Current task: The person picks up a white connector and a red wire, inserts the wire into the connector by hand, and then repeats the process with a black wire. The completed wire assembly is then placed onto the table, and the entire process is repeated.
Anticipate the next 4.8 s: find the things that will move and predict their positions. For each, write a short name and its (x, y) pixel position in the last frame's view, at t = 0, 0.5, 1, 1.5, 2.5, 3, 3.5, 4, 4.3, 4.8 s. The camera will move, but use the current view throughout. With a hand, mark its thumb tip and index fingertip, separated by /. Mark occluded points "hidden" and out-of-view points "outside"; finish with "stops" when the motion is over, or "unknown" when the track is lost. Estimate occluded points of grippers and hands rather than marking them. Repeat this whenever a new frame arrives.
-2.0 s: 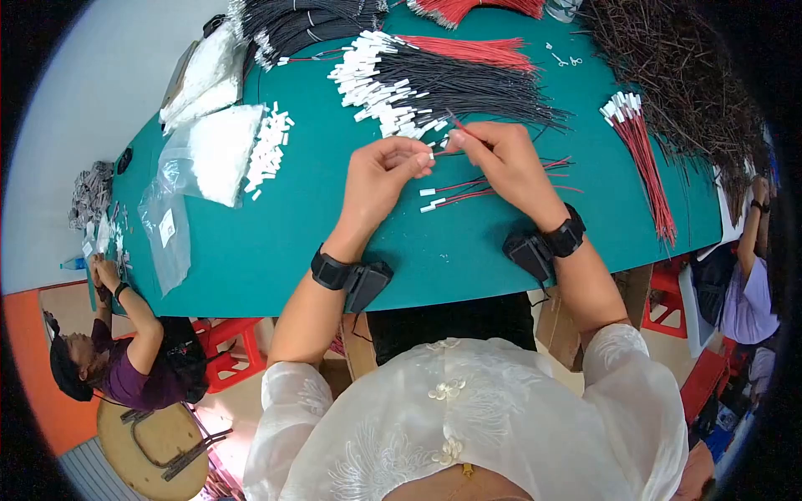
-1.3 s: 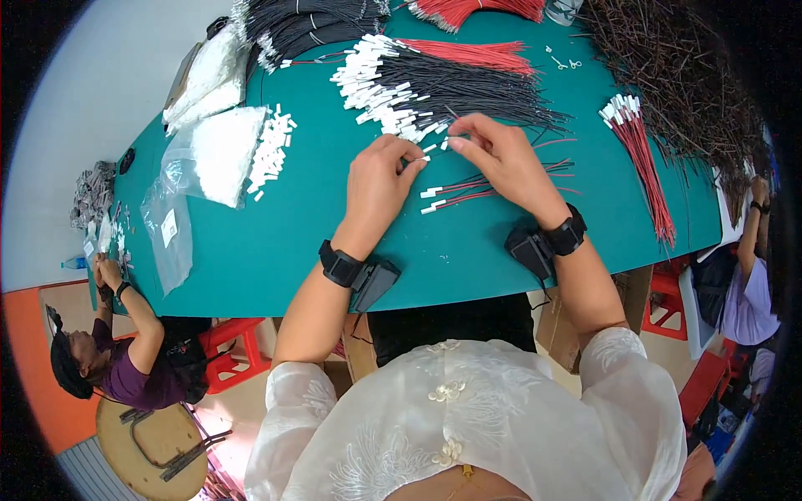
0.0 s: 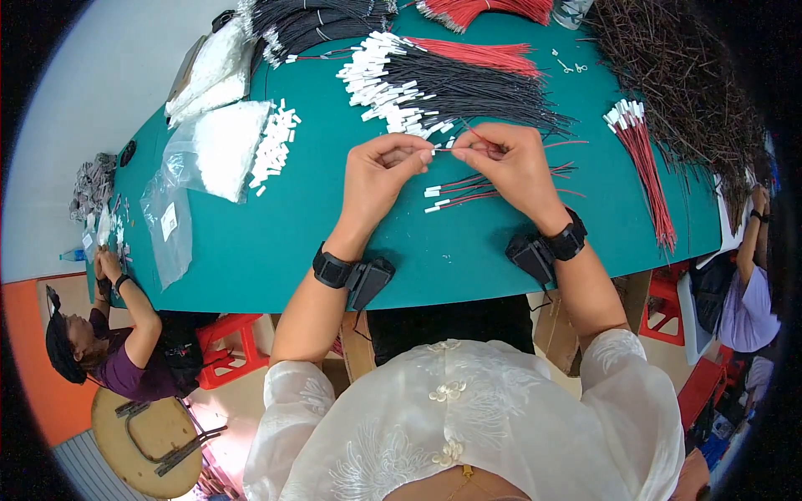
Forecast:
black wire with white connector: (444, 150) (444, 145) (442, 150) (441, 153) (442, 155) (444, 158) (482, 182) (481, 180) (481, 180) hidden
black wire with white connector: hidden hidden hidden hidden hidden hidden (466, 128) (452, 150) (447, 152) (437, 156)
red wire: (491, 148) (495, 144) (494, 149) (494, 153) (492, 156) (490, 160) (485, 184) (484, 183) hidden hidden
red wire: hidden hidden hidden hidden (468, 141) (474, 134) (478, 127) hidden hidden hidden
left hand: (427, 154)/(429, 146) (426, 149)/(428, 141) (417, 142)/(424, 143) (421, 144)/(430, 149) (425, 151)/(434, 151) (431, 154)/(439, 155) (436, 176)/(435, 167) (429, 159)/(428, 146) stops
right hand: (460, 153)/(462, 148) (466, 148)/(469, 141) (461, 152)/(465, 144) (458, 154)/(462, 146) (454, 157)/(460, 149) (454, 158)/(458, 150) (470, 133)/(477, 139) (462, 143)/(468, 136) (460, 144)/(462, 145) (446, 162)/(454, 167)

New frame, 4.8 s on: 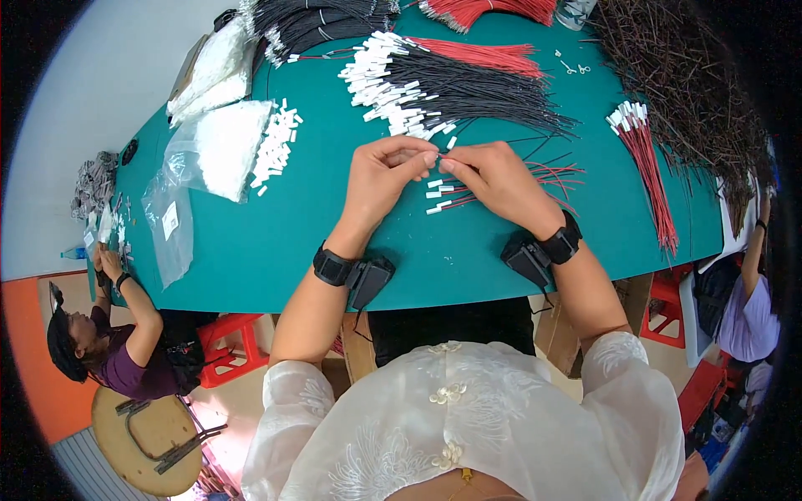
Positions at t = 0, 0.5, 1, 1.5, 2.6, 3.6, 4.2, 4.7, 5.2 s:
black wire with white connector: (440, 157) (442, 157) (443, 155) (442, 153) (443, 152) (465, 155) (480, 178) stops
black wire with white connector: (474, 121) (474, 121) (474, 121) (474, 121) (474, 121) hidden (458, 135) (450, 142) (448, 148)
red wire: hidden (474, 154) (482, 155) (484, 155) (484, 156) (462, 156) (482, 182) (482, 182) hidden
right hand: (449, 164)/(457, 168) (454, 159)/(457, 155) (456, 157)/(462, 151) (457, 157)/(461, 151) (461, 153)/(463, 148) (464, 144)/(466, 145) (459, 144)/(463, 141) (468, 135)/(463, 126) (463, 149)/(464, 143)

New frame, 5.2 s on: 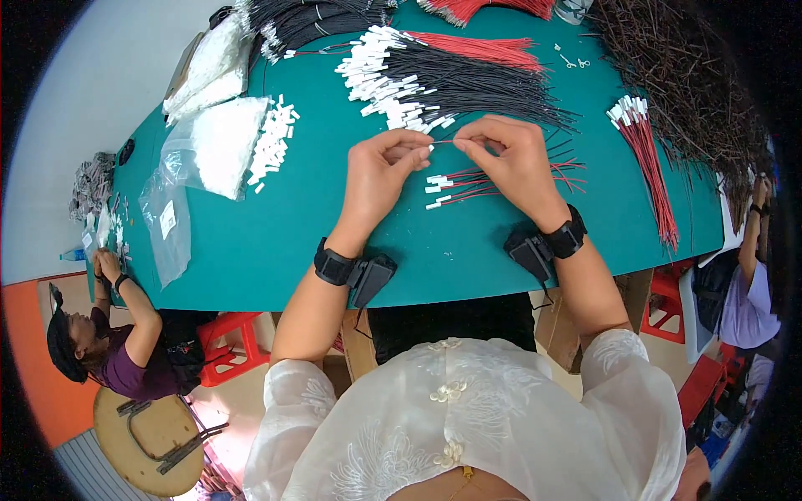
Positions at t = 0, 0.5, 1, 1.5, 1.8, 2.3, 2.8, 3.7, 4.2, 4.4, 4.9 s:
black wire with white connector: (446, 143) (444, 142) (442, 145) (444, 145) (442, 143) (443, 145) (444, 148) (441, 153) (442, 150) (447, 149) (470, 171)
red wire: (451, 142) (449, 142) (447, 144) (448, 143) (449, 142) (448, 143) (446, 147) (443, 153) (445, 150) (449, 149) (475, 174)
left hand: (427, 154)/(426, 146) (427, 148)/(430, 139) (425, 147)/(429, 140) (427, 147)/(430, 140) (424, 146)/(427, 138) (424, 145)/(424, 136) (428, 149)/(427, 138) (431, 151)/(427, 143) (429, 148)/(426, 141) (426, 149)/(426, 140) (442, 175)/(442, 166)

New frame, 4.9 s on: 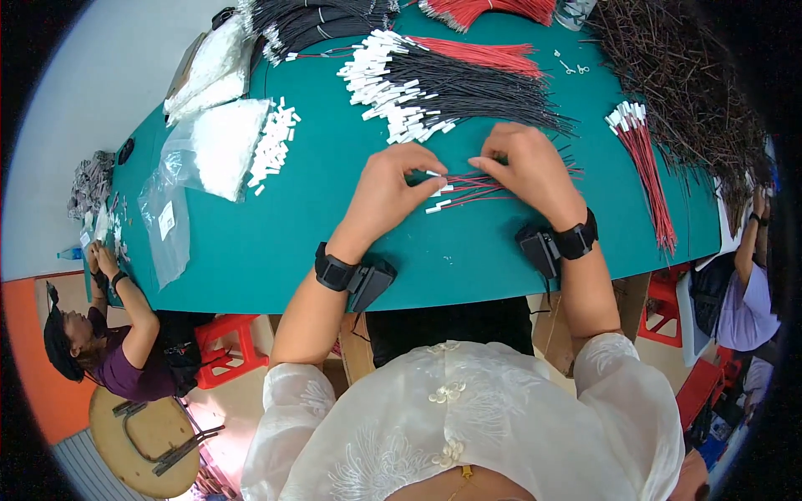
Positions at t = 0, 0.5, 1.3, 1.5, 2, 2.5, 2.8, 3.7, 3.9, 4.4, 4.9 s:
black wire with white connector: (469, 175) (494, 192) hidden hidden hidden hidden hidden hidden hidden hidden hidden
red wire: (474, 178) (497, 195) hidden hidden hidden hidden hidden hidden hidden hidden hidden
small bunch of red wires: hidden hidden hidden hidden (469, 48) (481, 25) (475, 56) (479, 168) (483, 159) (514, 146) (504, 133)
small bunch of red-and-black wire assemblies: (491, 189) (491, 189) (491, 189) (491, 189) (491, 189) (491, 189) (491, 189) (491, 189) (491, 189) (494, 202) (486, 216)
left hand: (441, 179)/(441, 170) (433, 166)/(430, 162) (442, 162)/(438, 160) (445, 161)/(442, 158) (443, 162)/(441, 161) (443, 161)/(439, 159) (422, 132)/(428, 127) (425, 142)/(438, 148) (429, 151)/(430, 144) (454, 216)/(462, 200) (421, 155)/(418, 138)
right hand: (474, 157)/(495, 154) (477, 150)/(484, 144) (468, 54)/(467, 45) (458, 43)/(459, 34) (464, 42)/(466, 37) (467, 21)/(473, 18) (473, 51)/(484, 53) (443, 169)/(445, 161) (448, 164)/(449, 155) (480, 141)/(495, 139) (465, 131)/(476, 129)

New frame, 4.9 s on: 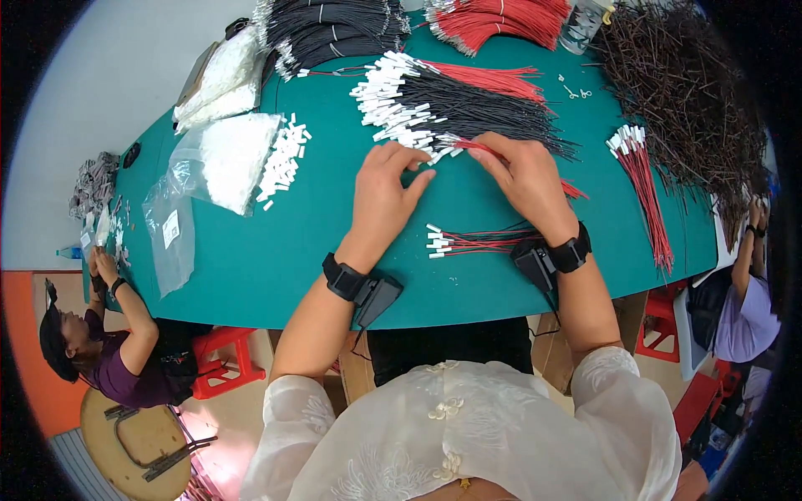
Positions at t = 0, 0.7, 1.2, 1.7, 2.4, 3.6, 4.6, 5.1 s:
small bunch of red wires: (511, 158) (500, 167) (495, 171) stops
right hand: (474, 155)/(484, 153) (467, 168)/(464, 151) (466, 176)/(469, 162) (457, 174)/(460, 162) (455, 174)/(461, 166) (460, 166)/(467, 162) (459, 169)/(463, 160) (459, 173)/(460, 161)

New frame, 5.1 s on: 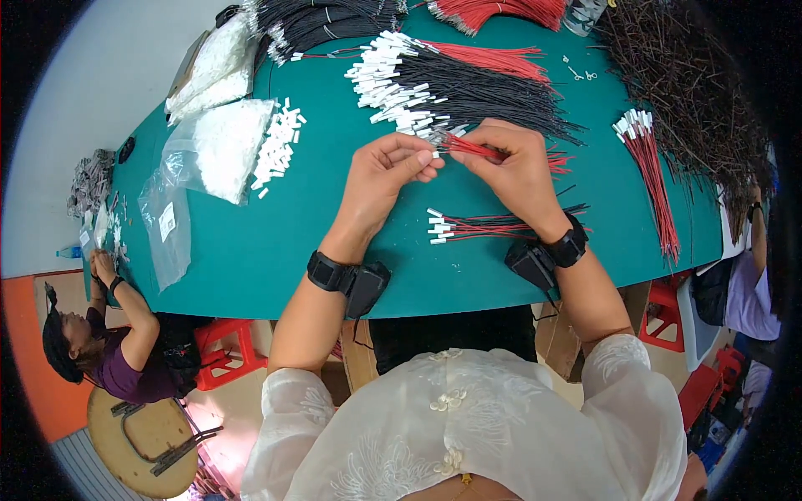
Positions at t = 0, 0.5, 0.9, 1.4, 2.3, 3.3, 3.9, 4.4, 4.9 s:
black wire with white connector: (445, 153) (446, 157) (475, 166) (495, 199) stops
red wire: (447, 152) (449, 156) (475, 163) (499, 207) stops
left hand: (427, 152)/(431, 148) (435, 155)/(438, 152) (441, 172)/(439, 171) (436, 164)/(434, 151) (435, 148)/(433, 138) (426, 149)/(430, 141) (434, 155)/(434, 153) (428, 148)/(434, 150) (424, 144)/(431, 156)
right hand: (460, 156)/(462, 144) (454, 158)/(455, 151) (477, 145)/(483, 144) (482, 159)/(500, 156) (468, 144)/(475, 136) (460, 152)/(465, 151) (454, 156)/(458, 153) (461, 149)/(465, 141) (459, 149)/(464, 141)

